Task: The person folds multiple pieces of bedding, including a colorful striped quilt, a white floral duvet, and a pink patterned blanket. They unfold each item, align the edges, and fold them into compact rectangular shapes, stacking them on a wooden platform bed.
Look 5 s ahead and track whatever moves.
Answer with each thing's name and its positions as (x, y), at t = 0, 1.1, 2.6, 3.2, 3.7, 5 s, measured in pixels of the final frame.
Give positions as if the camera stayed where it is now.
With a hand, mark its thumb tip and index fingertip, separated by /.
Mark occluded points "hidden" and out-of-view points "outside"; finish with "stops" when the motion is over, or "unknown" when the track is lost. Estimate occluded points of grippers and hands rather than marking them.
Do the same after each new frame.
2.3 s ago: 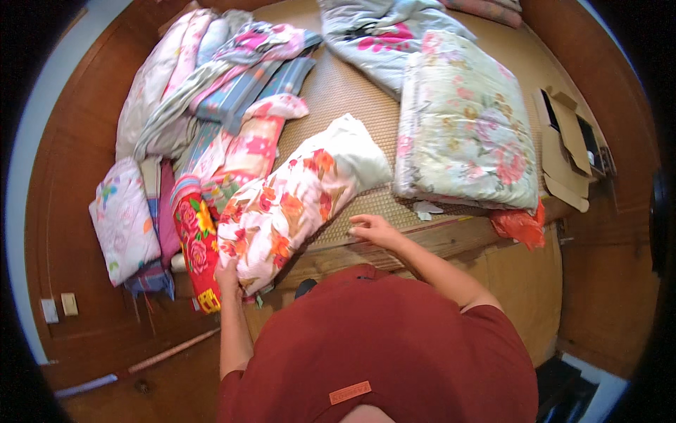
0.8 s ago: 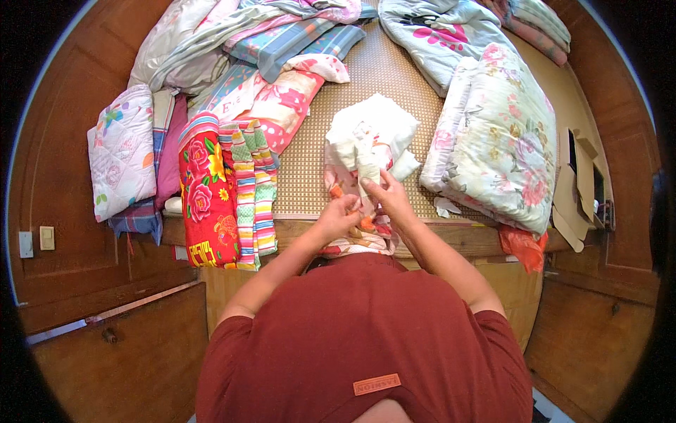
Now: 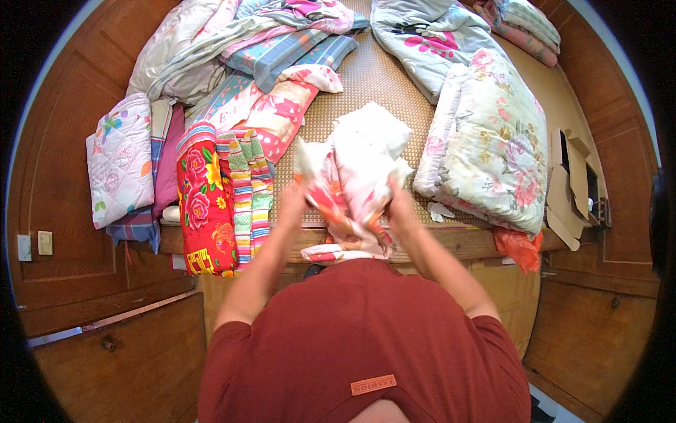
pink floral quilt with white border: (354, 180) (314, 168) (297, 171) (288, 171) (285, 172) (261, 17)
left hand: (307, 181)/(314, 184) (183, 225)/(180, 222) (304, 253)/(308, 251) (298, 226)/(279, 211) (280, 202)/(278, 182) unknown
right hand: (391, 174)/(376, 181) (460, 179)/(460, 168) (368, 189)/(369, 184) (373, 199)/(374, 195) (363, 179)/(361, 181) unknown

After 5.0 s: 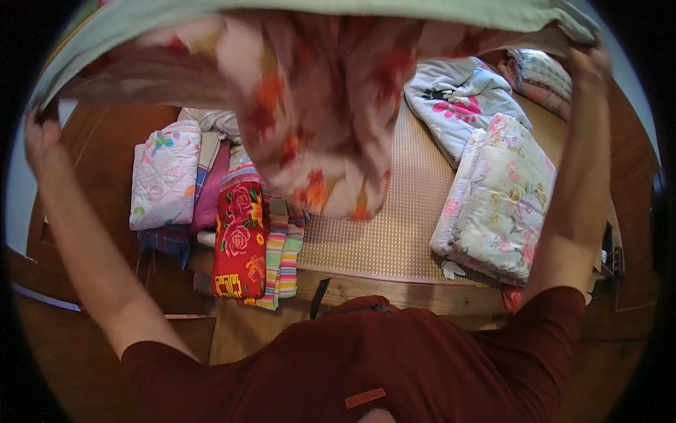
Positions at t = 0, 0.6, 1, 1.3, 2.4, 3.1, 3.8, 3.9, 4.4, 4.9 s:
pink floral quilt with white border: (317, 90) (393, 195) (387, 215) (386, 217) (337, 184) (346, 184) (348, 179) (347, 180) (353, 185) (473, 244)
left hand: (49, 95)/(48, 93) (145, 260)/(141, 251) (202, 279)/(205, 271) (213, 284)/(221, 277) (329, 244)/(327, 229) (346, 249)/(352, 237) (357, 253)/(352, 245) (357, 254)/(354, 250) (331, 225)/(335, 220) (345, 210)/(362, 216)
right hand: (591, 30)/(578, 17) (600, 223)/(594, 211) (562, 261)/(559, 254) (565, 263)/(559, 257) (355, 240)/(347, 234) (365, 246)/(361, 223) (356, 263)/(362, 227) (353, 269)/(362, 229) (435, 220)/(432, 206) (627, 328)/(633, 314)

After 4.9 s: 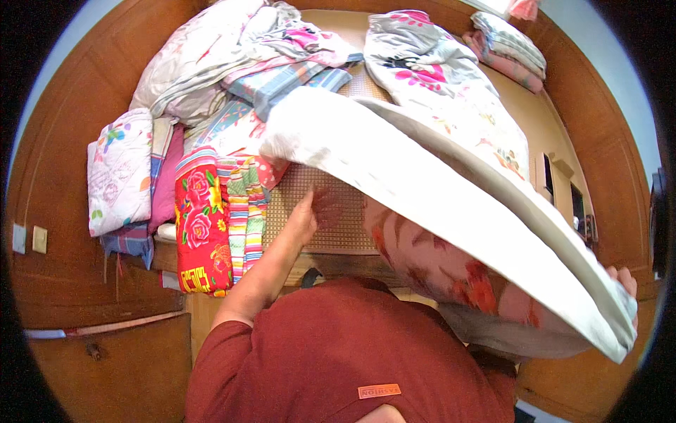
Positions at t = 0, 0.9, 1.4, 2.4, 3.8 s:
pink floral quilt with white border: (454, 217) (453, 251) (451, 247) (426, 242) (279, 183)
left hand: (312, 184)/(330, 190) (302, 205)/(293, 194) (396, 211)/(393, 210) (340, 248)/(344, 254) (199, 270)/(204, 265)
right hand: (618, 305)/(623, 291) (591, 373)/(601, 359) (588, 379)/(600, 364) (610, 340)/(613, 316) (461, 178)/(460, 173)

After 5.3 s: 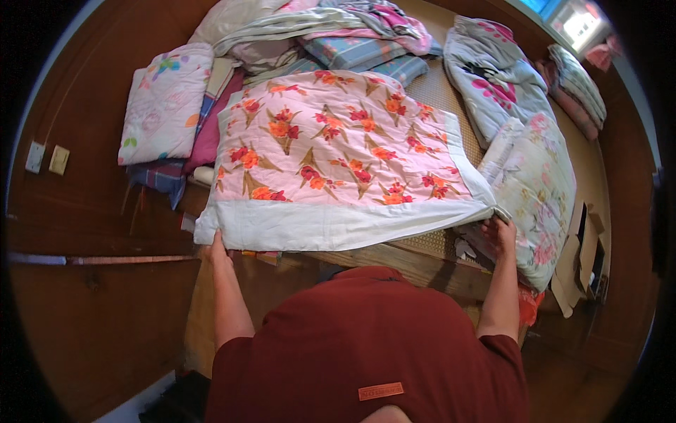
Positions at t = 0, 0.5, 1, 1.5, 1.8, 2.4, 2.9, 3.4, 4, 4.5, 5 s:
pink floral quilt with white border: (343, 164) (343, 166) (332, 170) (322, 175) (320, 171) (321, 174) (326, 170) (321, 165) (341, 162) (351, 85) (400, 110)
left hand: (216, 227)/(219, 233) (239, 238)/(243, 243) (217, 222)/(219, 216) (213, 236)/(216, 238) (185, 188)/(189, 190) (217, 238)/(221, 238) (207, 227)/(209, 225) (145, 160)/(153, 161) (219, 227)/(226, 229) (137, 50)/(145, 49) (189, 183)/(193, 178)
right hand: (495, 215)/(493, 214) (494, 218)/(489, 215) (498, 214)/(499, 207) (506, 215)/(506, 208) (507, 214)/(507, 206) (509, 215)/(509, 208) (504, 217)/(504, 210) (508, 215)/(508, 209) (501, 219)/(500, 213) (548, 72)/(545, 71) (561, 188)/(564, 180)

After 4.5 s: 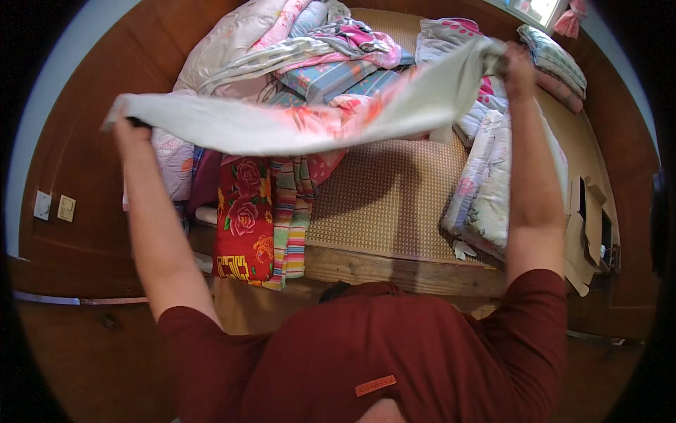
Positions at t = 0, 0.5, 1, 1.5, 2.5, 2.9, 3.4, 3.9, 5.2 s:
pink floral quilt with white border: (317, 116) (369, 130) (351, 188) (293, 150) (287, 170) (294, 181) (383, 123) (398, 170) (381, 216)
left hand: (131, 106)/(138, 104) (191, 222)/(195, 218) (218, 235)/(222, 232) (271, 192)/(257, 176) (240, 190)/(237, 183) (182, 160)/(201, 146) (230, 27)/(240, 23) (280, 185)/(282, 179) (284, 187)/(286, 187)
right hand: (509, 57)/(506, 56) (551, 172)/(552, 163) (516, 184)/(518, 177) (257, 178)/(257, 141) (317, 193)/(327, 171) (378, 204)/(350, 204) (511, 81)/(492, 73) (447, 233)/(446, 225) (459, 232)/(441, 235)

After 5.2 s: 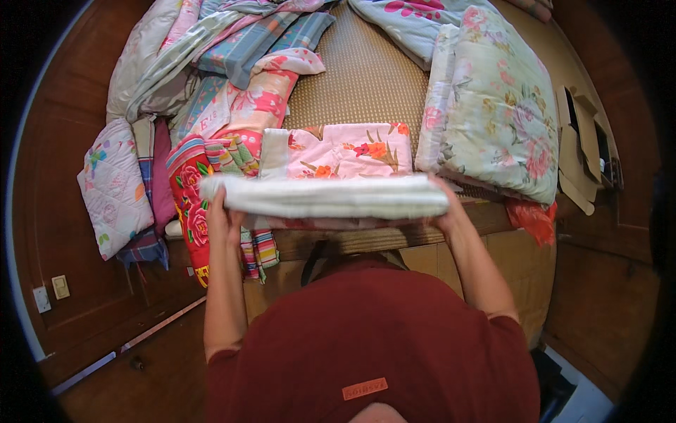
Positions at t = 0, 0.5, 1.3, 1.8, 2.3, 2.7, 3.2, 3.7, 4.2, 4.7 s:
pink floral quilt with white border: (333, 180) (330, 167) (352, 196) (353, 194) (364, 192) (359, 192) (353, 197) (351, 199) (345, 204) (345, 204)
red floral quilt with striped edges: (206, 206) (206, 206) (214, 212) (184, 227) (197, 226) (202, 223) (198, 228) (205, 223) (206, 221) (200, 225)
left hand: (220, 187)/(226, 183) (265, 208)/(258, 206) (245, 260)/(215, 252) (138, 273)/(138, 265) (218, 275)/(190, 275) (248, 260)/(234, 250) (249, 254)/(241, 239) (262, 270)/(243, 261) (198, 284)/(201, 290) (192, 278)/(186, 273)
right hand: (432, 173)/(413, 179) (405, 187)/(411, 181) (426, 215)/(427, 210) (427, 213)/(429, 207) (437, 213)/(445, 205) (432, 210)/(442, 202) (425, 212)/(434, 203) (423, 215)/(433, 202) (288, 250)/(299, 254) (240, 261)/(245, 255)

